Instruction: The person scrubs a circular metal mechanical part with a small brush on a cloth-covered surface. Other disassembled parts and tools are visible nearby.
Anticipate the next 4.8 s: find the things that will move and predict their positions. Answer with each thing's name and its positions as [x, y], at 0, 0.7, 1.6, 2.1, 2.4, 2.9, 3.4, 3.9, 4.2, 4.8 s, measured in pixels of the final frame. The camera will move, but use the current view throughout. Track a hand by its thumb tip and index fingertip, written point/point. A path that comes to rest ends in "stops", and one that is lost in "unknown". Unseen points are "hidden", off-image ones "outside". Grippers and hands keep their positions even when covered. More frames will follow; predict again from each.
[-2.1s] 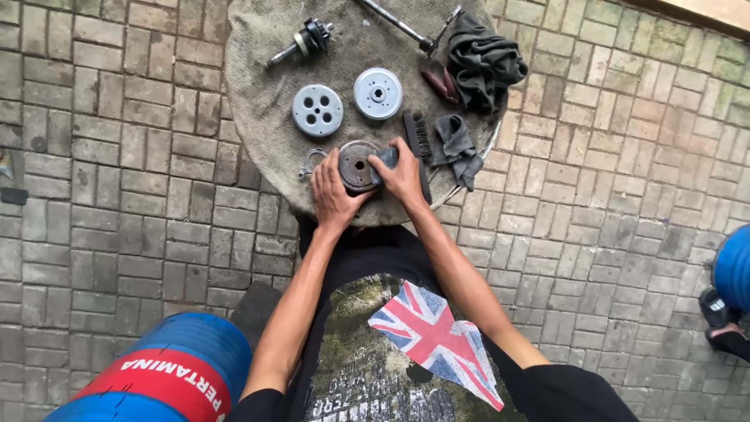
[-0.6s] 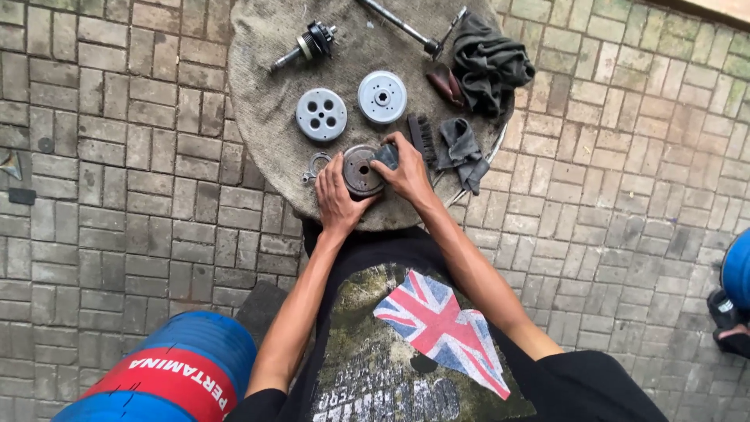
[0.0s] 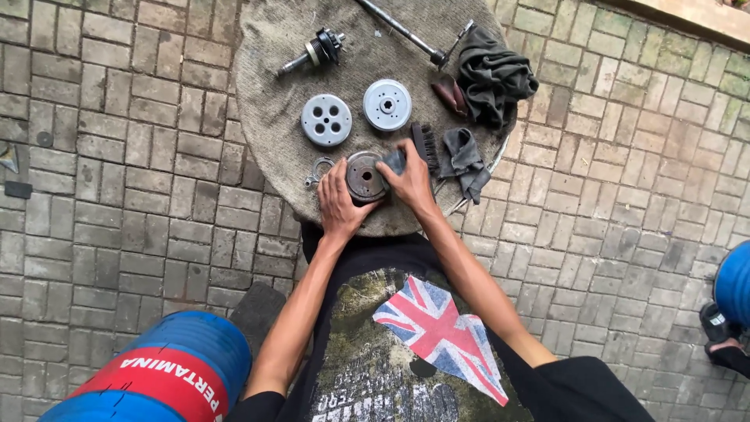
folded dark gray sandpaper: [395, 162] [399, 182] [412, 176] [394, 189] [390, 187] [396, 190] [394, 190] [396, 179] [395, 168] [399, 161]
right hand: [376, 166]/[391, 147] [392, 176]/[401, 165] [411, 180]/[413, 165] [389, 185]/[399, 176] [389, 183]/[395, 176] [394, 186]/[399, 178] [385, 180]/[393, 176] [385, 171]/[396, 167] [380, 161]/[392, 156] [381, 163]/[399, 135]

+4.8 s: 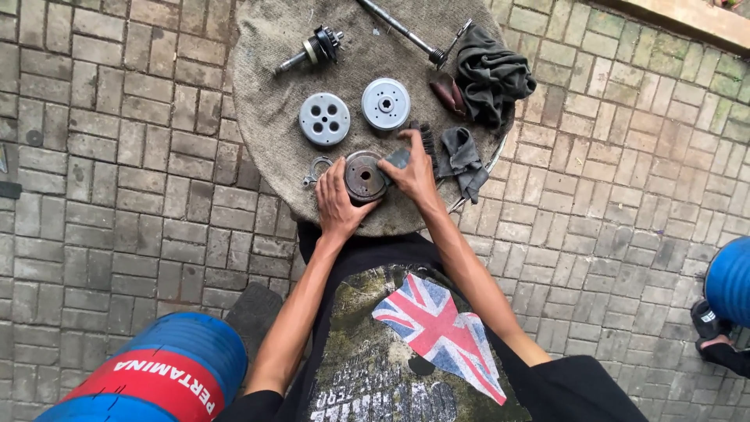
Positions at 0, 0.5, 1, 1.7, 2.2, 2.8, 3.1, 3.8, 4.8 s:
right hand: [379, 163]/[398, 135] [378, 165]/[393, 141] [379, 169]/[392, 148] [383, 175]/[395, 153] [383, 177]/[393, 154] [384, 174]/[390, 151] [386, 176]/[390, 154] [381, 166]/[388, 141] [381, 158]/[401, 130]

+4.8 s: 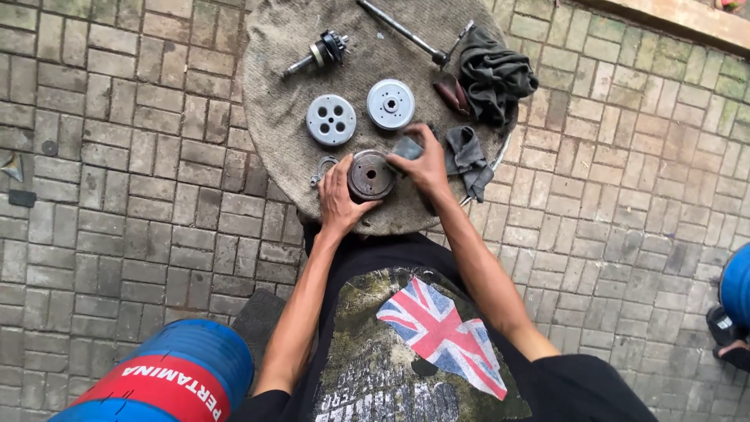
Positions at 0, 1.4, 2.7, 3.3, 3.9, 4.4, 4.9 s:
right hand: [386, 156]/[405, 128] [390, 170]/[398, 166] [384, 166]/[394, 160] [384, 161]/[393, 154] stops

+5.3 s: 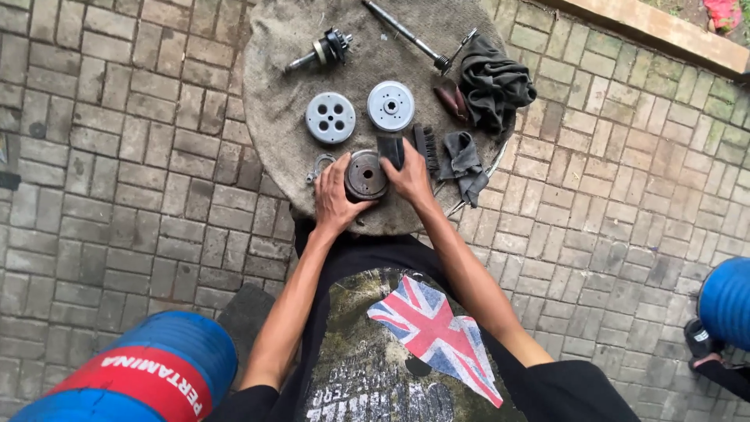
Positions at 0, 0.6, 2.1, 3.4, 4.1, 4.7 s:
folded dark gray sandpaper: [390, 149] [389, 143] [395, 161] [395, 154] [402, 166] [400, 163]
right hand: [382, 158]/[392, 146] [378, 149]/[387, 140] [385, 169]/[396, 159] [384, 161]/[393, 152] [389, 172]/[398, 166] [386, 169]/[397, 164]

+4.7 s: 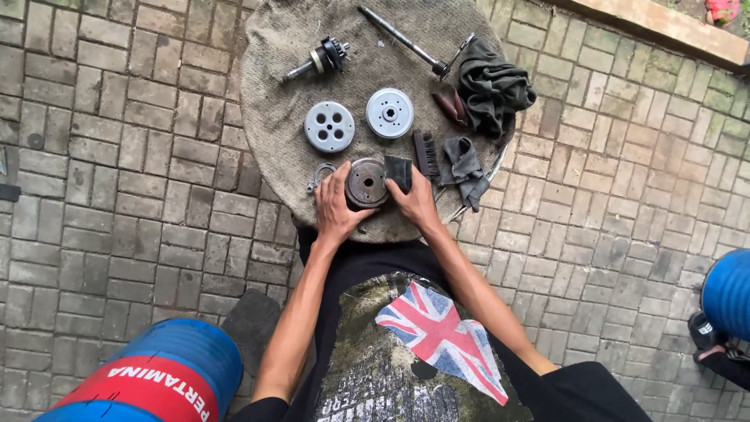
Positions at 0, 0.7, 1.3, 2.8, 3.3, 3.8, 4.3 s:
folded dark gray sandpaper: [398, 172] [386, 162] [390, 157] [402, 174] [398, 165] [397, 171] [397, 178]
right hand: [385, 179]/[396, 174] [374, 170]/[386, 162] [376, 163]/[389, 159] [389, 178]/[399, 176] [382, 167]/[393, 167] [385, 173]/[395, 172] [382, 178]/[395, 172]

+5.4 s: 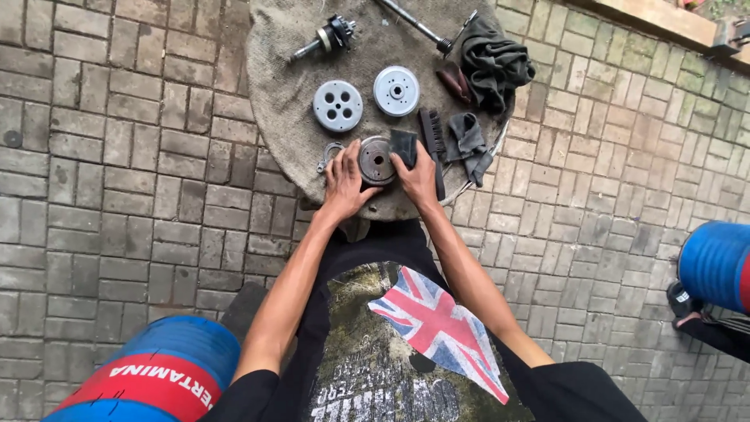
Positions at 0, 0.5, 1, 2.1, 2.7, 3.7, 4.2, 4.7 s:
folded dark gray sandpaper: [403, 148] [401, 150] [398, 147] [401, 148] [400, 149] [400, 145] [393, 131] [391, 124]
right hand: [389, 151]/[401, 146] [391, 158]/[404, 151] [394, 159]/[405, 144] [396, 160]/[411, 145] [394, 161]/[410, 147] [392, 157]/[408, 143] [387, 144]/[402, 130] [385, 137]/[400, 124]

